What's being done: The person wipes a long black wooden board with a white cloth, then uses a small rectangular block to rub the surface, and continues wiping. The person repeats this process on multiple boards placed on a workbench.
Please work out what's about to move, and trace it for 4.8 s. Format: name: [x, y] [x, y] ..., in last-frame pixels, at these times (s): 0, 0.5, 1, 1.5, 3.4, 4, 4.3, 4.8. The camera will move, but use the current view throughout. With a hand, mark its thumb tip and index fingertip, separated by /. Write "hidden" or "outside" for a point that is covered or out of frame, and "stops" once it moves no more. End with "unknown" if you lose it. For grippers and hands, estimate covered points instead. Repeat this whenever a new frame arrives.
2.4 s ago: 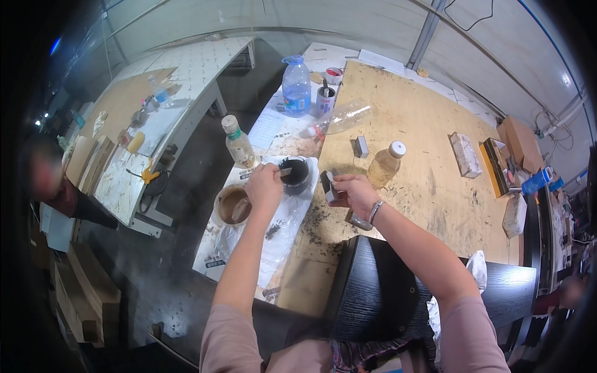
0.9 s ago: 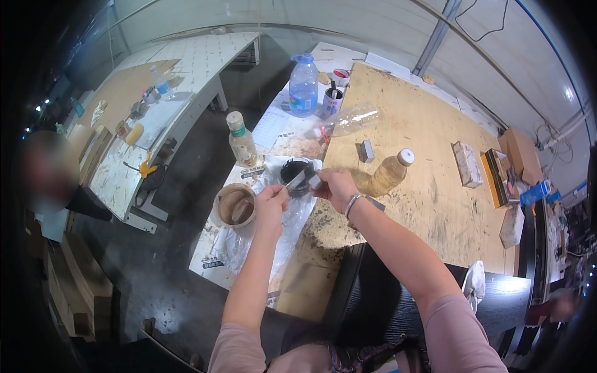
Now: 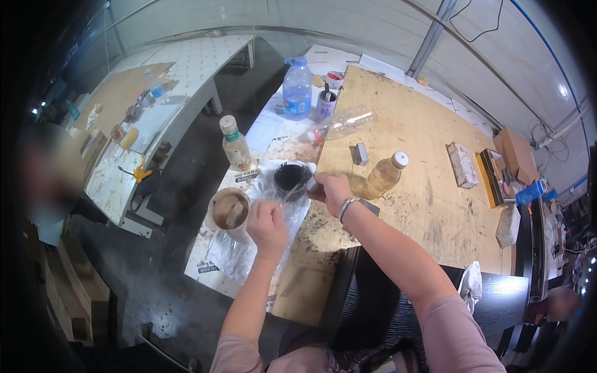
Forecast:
small grey rectangular block: [311, 183] [307, 188] [318, 184] [324, 188] [532, 279] [524, 279] stops
white cloth: [470, 285] [470, 285] [470, 285] [470, 285] [482, 311] [490, 307] stops
thin metal spatula: [295, 190] [284, 184] [288, 179] [286, 177] hidden hidden hidden hidden
left hand: [279, 205]/[280, 205] [278, 195]/[278, 196] [278, 185]/[275, 184] [277, 182]/[275, 183] [465, 302]/[474, 290] [478, 293]/[483, 283] stops
right hand: [314, 173]/[308, 177] [310, 177]/[304, 180] [323, 178]/[316, 178] [330, 182]/[319, 180] [532, 280]/[532, 276] [523, 281]/[525, 276] stops

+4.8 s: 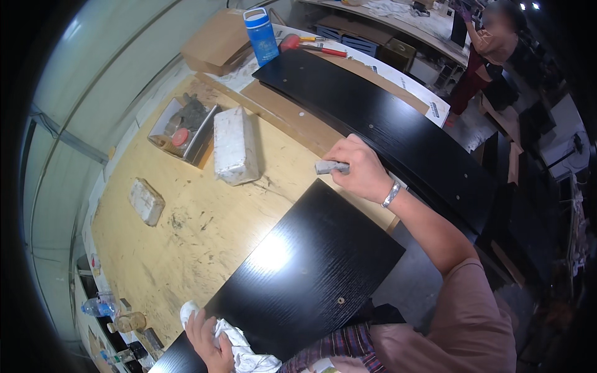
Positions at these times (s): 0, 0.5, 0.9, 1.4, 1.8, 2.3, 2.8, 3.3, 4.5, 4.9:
small grey rectangular block: [330, 167] [365, 187] [346, 182] [371, 202] [417, 240] [402, 256] [313, 351] outside outside outside
white cloth: [237, 345] [235, 349] [233, 347] [234, 347] [235, 348] [238, 349] [230, 353] [211, 364] stops
left hand: [222, 335]/[212, 322] [219, 335]/[210, 320] [214, 332]/[205, 317] [217, 329]/[207, 314] [214, 329]/[206, 316] [214, 329]/[206, 314] [202, 348]/[181, 329] outside outside outside
right hand: [334, 169]/[326, 162] [365, 191]/[359, 180] [346, 189]/[340, 178] [373, 208]/[365, 199] [416, 249]/[416, 237] [399, 264]/[405, 252] [314, 354]/[310, 352] outside outside outside

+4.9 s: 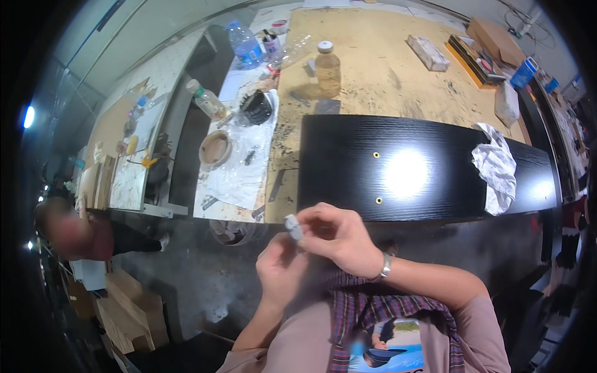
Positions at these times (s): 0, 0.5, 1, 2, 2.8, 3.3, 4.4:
small grey rectangular block: [294, 228] [241, 184] [259, 186] [259, 186] [259, 186] hidden hidden
white cloth: [494, 168] [497, 161] [383, 179] [311, 217] [471, 216] [517, 215] [566, 212]
left hand: [301, 246]/[295, 231] [242, 189]/[228, 184] [369, 201]/[383, 146] [308, 224]/[309, 200] [356, 184]/[367, 173] [394, 184]/[402, 180] [500, 136]/[488, 137]
right hand: [299, 242]/[293, 224] [480, 172]/[486, 153] [380, 189]/[373, 171] [425, 204]/[440, 165] [444, 232]/[448, 213] [501, 222]/[506, 202] [565, 217]/[572, 204]

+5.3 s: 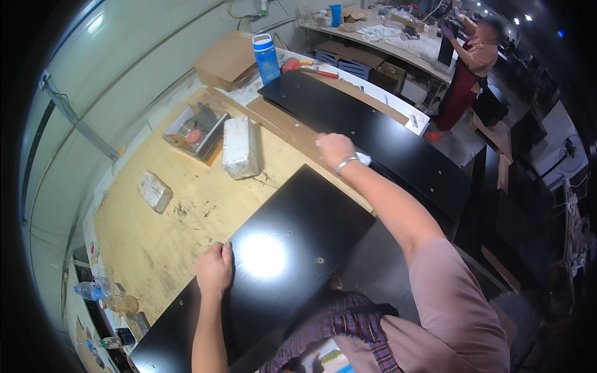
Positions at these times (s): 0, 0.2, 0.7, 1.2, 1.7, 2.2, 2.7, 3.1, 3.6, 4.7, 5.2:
white cloth: [353, 157] [318, 146] [326, 175] [380, 158] [293, 206] [285, 217] [346, 232] [337, 213] [358, 220] [260, 168] [249, 176]
left hand: [226, 244]/[222, 253] [226, 245]/[222, 255] [225, 246]/[221, 254] [225, 244]/[221, 254] [289, 230]/[276, 212] [273, 230]/[251, 194] [344, 238]/[359, 222] [338, 220]/[348, 202] [358, 219]/[365, 207] [255, 178]/[248, 170] [236, 192]/[232, 176]
right hand: [320, 150]/[321, 146] [313, 145]/[311, 141] [324, 180]/[310, 178] [356, 162]/[351, 159] [301, 183]/[288, 179] [314, 195]/[303, 194] [287, 306]/[283, 287] [283, 308]/[276, 285] [282, 310]/[276, 291] [286, 303]/[282, 286] [289, 303]/[284, 284]

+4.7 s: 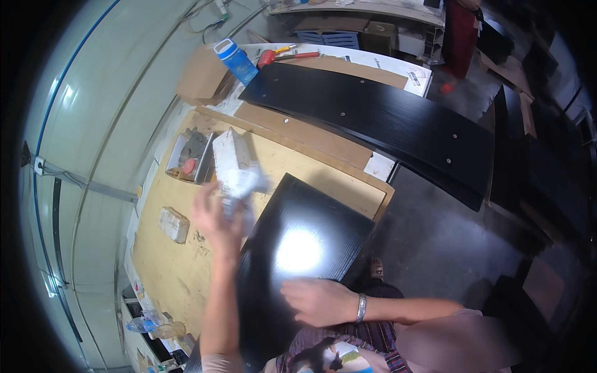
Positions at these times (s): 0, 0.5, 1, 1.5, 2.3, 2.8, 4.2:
white cloth: [241, 191] [240, 197] [254, 226] [233, 263] [224, 264] [216, 253] [246, 259]
left hand: [240, 203]/[229, 198] [231, 216]/[223, 203] [248, 255]/[233, 225] [228, 279]/[220, 267] [175, 275]/[181, 262] [182, 263]/[191, 256] [173, 262]/[180, 263]
right hand: [299, 318]/[293, 302] [300, 319]/[293, 301] [295, 312]/[291, 299] [258, 269]/[235, 243] [268, 239]/[276, 237] [235, 267]/[228, 254] [287, 194]/[286, 210]

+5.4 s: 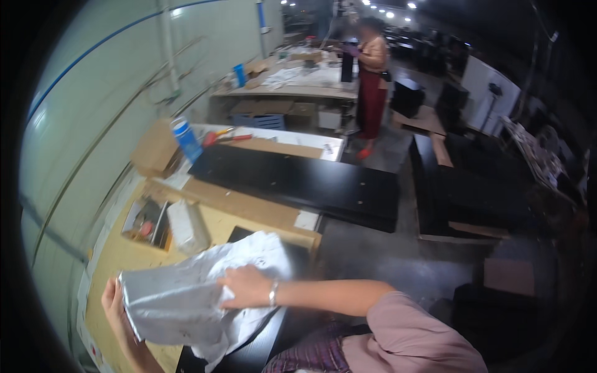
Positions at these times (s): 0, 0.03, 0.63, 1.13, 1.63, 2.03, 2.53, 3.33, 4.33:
white cloth: [201, 298] [203, 294] [212, 288] [194, 311] [180, 313] [199, 292] [216, 260] [234, 250] [231, 256]
left hand: [119, 276]/[126, 280] [121, 276]/[127, 279] [211, 308]/[181, 282] [174, 313]/[166, 296] [188, 323]/[178, 306] [203, 306]/[198, 287] [225, 274]/[222, 256] [257, 261]/[261, 242] [250, 264]/[251, 249]
right hand: [226, 303]/[228, 288] [228, 306]/[230, 288] [199, 292]/[204, 291] [244, 281]/[241, 281] [251, 282]/[252, 283] [257, 278]/[256, 278] [259, 280]/[259, 279] [258, 331]/[245, 313] [274, 351]/[256, 341]

